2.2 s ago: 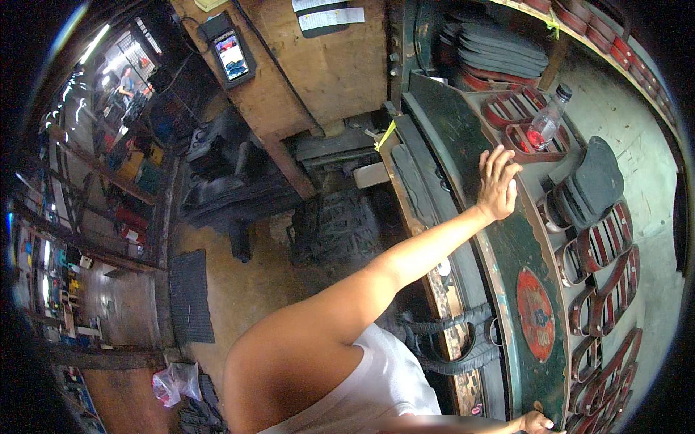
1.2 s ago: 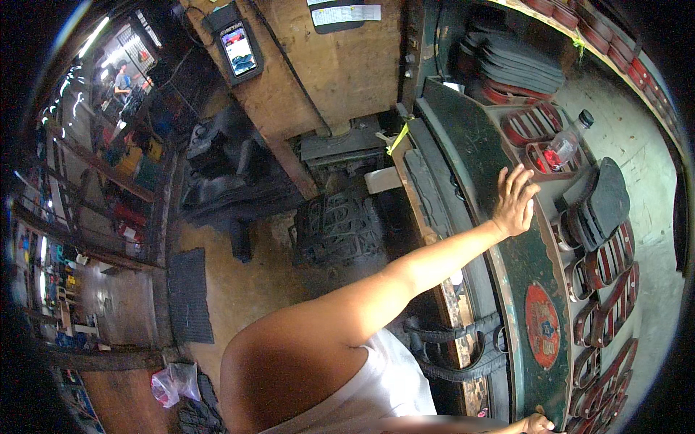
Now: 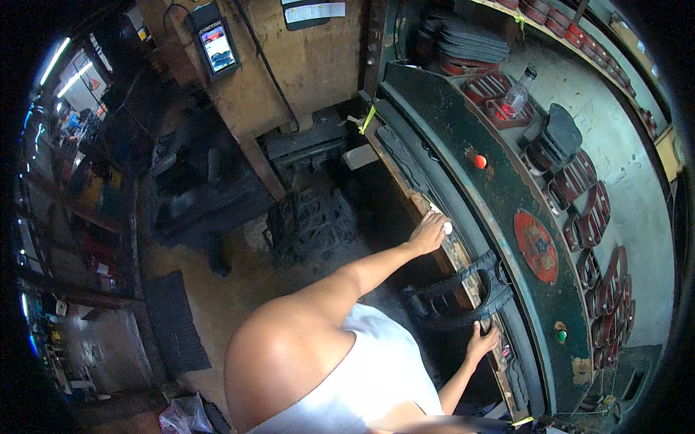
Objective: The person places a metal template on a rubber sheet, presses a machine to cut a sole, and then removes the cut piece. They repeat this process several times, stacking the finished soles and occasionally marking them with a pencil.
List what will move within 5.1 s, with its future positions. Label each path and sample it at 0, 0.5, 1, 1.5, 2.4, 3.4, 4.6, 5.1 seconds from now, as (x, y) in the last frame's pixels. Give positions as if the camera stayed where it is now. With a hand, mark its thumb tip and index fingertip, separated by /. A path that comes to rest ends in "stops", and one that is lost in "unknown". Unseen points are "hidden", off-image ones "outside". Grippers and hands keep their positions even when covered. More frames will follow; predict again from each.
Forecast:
sole-shaped metal cutting die: hidden hidden (495, 270) (501, 268) (532, 333) (519, 331) stops
short tire strip with cutouts: (462, 295) (462, 295) (462, 295) (486, 280) (486, 281) (478, 277) hidden hidden
black tire-rubber sole: hidden hidden (490, 268) (490, 268) (521, 336) stops
gray sliding press bed with wooden edge: (456, 250) (461, 253) (464, 270) (474, 276) stops
left hand: (444, 230)/(447, 221) (432, 236)/(429, 232) (422, 242)/(419, 237) (452, 284)/(449, 270) (451, 283)/(454, 265) (441, 248)/(448, 236) outside (481, 334)/(489, 326)
right hand: (475, 325)/(495, 323) (474, 315)/(492, 313) (457, 334)/(473, 333) (465, 282)/(487, 275) (532, 348)/(532, 344) (496, 284)/(506, 282) outside (487, 395)/(493, 388)

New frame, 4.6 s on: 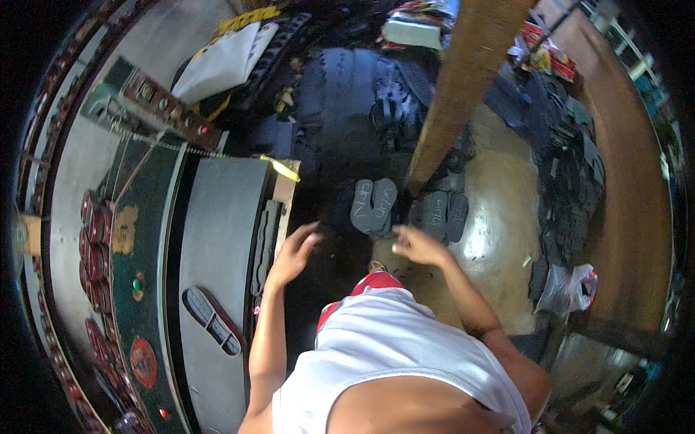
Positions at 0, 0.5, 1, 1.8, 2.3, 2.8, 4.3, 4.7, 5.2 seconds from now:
sole-shaped metal cutting die: (212, 321) (212, 321) (223, 306) (217, 298) (212, 304) (211, 303) hidden (219, 260) (219, 260)
black tire-rubber sole: (210, 319) (210, 319) (219, 303) (213, 302) (210, 311) (204, 311) (206, 323) (218, 306) (205, 344)
left hand: (315, 235)/(317, 224) (245, 356)/(237, 352) (253, 359)/(248, 352) (235, 324)/(213, 309) (243, 326)/(217, 316) (232, 324)/(220, 320) (235, 356)/(240, 338) (249, 412)/(258, 409) (254, 370)/(228, 359)
right hand: (391, 248)/(391, 227) (265, 302)/(258, 295) (245, 327)/(241, 321) (235, 282)/(231, 283) (236, 317)/(228, 304) (223, 326)/(231, 315) (206, 318)/(193, 315) (211, 304)/(207, 297) (216, 356)/(212, 339)

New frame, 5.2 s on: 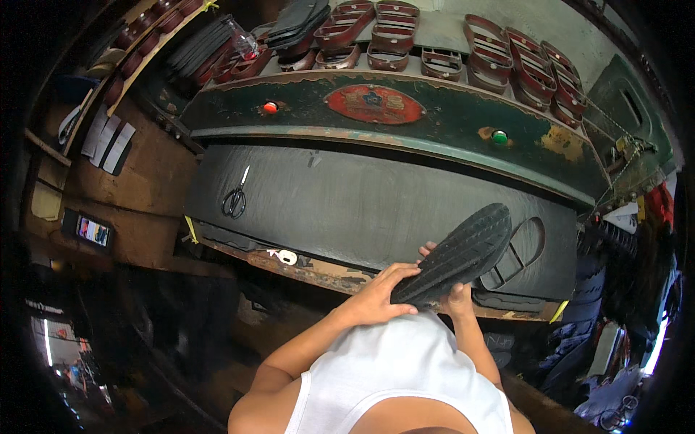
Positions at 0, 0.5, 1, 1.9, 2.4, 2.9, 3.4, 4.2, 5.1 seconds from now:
black tire-rubber sole: (456, 256) (443, 244) (447, 237) hidden hidden hidden hidden hidden hidden
black tire-rubber sole: hidden (393, 214) (406, 226) hidden hidden hidden hidden hidden hidden
left hand: (416, 312)/(421, 271) (346, 239)/(363, 237) (363, 251)/(377, 244) (427, 203)/(430, 182) (397, 344)/(393, 340) (480, 406)/(478, 401) (499, 429)/(497, 424) (542, 401)/(540, 398) (564, 391)/(565, 389)
right hand: (458, 290)/(441, 244) (468, 258)/(428, 234) (431, 279)/(415, 245) (355, 404)/(346, 401) (353, 425)/(349, 420) (351, 432)/(345, 427) outside outside outside

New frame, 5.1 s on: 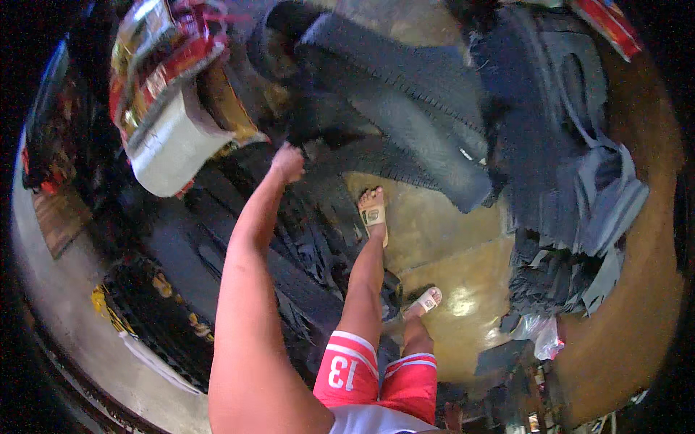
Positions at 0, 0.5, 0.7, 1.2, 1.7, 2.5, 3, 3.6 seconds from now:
long black tire tread strip: (375, 114) (519, 287) (529, 393) (520, 405) (553, 387) (464, 429) outside outside
left hand: (300, 172)/(294, 166) (522, 372)/(503, 354) outside outside outside outside outside outside
right hand: (447, 399)/(446, 400) (442, 353)/(437, 346) (441, 353)/(435, 342) (472, 355)/(469, 345) (497, 419)/(509, 409) outside outside outside

